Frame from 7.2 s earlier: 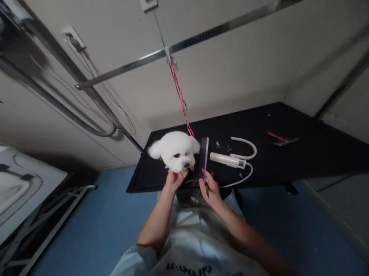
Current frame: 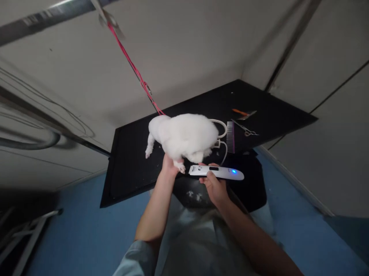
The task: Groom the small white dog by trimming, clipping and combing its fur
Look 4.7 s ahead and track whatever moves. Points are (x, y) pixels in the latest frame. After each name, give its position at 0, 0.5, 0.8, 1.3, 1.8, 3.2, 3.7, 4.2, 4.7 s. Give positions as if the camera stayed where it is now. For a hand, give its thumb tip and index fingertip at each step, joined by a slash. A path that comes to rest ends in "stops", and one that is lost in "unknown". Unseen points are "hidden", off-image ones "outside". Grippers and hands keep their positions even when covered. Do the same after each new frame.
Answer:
small white dog: (182, 136) (186, 133) (185, 126) (184, 122) hidden (185, 129) (179, 135) (183, 132) (181, 131)
white cordless clipper with blue light: (216, 172) (211, 168) (214, 169) (213, 169) (215, 172) (180, 182) (203, 163) (200, 159) (208, 163)
left hand: (173, 148)/(175, 146) (177, 151)/(175, 155) (179, 152)/(175, 155) (181, 150)/(181, 148) unknown
right hand: (208, 171)/(211, 167) (209, 163)/(207, 165) (209, 164)/(208, 165) (207, 164)/(209, 164) (204, 168)/(211, 164) (183, 181)/(180, 175) (200, 162)/(198, 160) (193, 158)/(192, 159) (202, 167)/(201, 161)

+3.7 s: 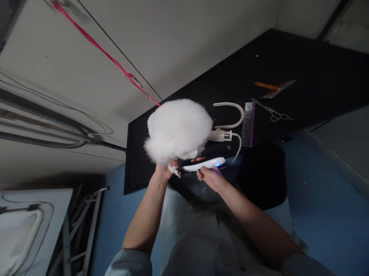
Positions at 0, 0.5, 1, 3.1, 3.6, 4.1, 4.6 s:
small white dog: (178, 131) (181, 127) (180, 126) hidden (141, 157) (135, 157) (135, 158)
white cordless clipper with blue light: (204, 165) (199, 162) (208, 166) (222, 157) (217, 164) (216, 149) (200, 142)
right hand: (199, 166)/(199, 160) (190, 161)/(190, 160) (199, 172)/(200, 164) (208, 159)/(215, 151) (202, 165)/(210, 156) (206, 152)/(209, 142) (190, 149)/(191, 142)

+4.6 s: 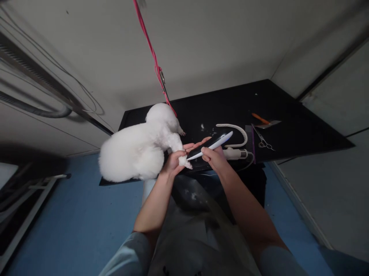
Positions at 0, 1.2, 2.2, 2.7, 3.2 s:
small white dog: (141, 146) (143, 147) (133, 143) (129, 141) (139, 144)
white cordless clipper with blue light: (210, 146) (223, 163) (214, 181) (225, 156) (225, 154)
left hand: (187, 154)/(194, 146) (191, 143)/(190, 151) unknown
right hand: (200, 151)/(201, 145) (218, 162)/(216, 160) (200, 182)/(203, 172) (222, 150)/(218, 150) (222, 150)/(219, 153)

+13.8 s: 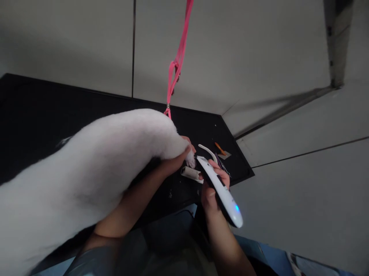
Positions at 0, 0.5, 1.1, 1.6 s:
small white dog: (89, 172) (86, 171) (94, 188) (97, 188)
white cordless clipper with blue light: (220, 191) (216, 170) (210, 183) (200, 187)
left hand: (193, 144)/(189, 146) (183, 143)/(182, 145) (175, 175)/(166, 168) (174, 178)/(165, 171)
right hand: (211, 190)/(214, 171) (213, 173)/(208, 163) (198, 194)/(200, 179) (197, 205)/(193, 198)

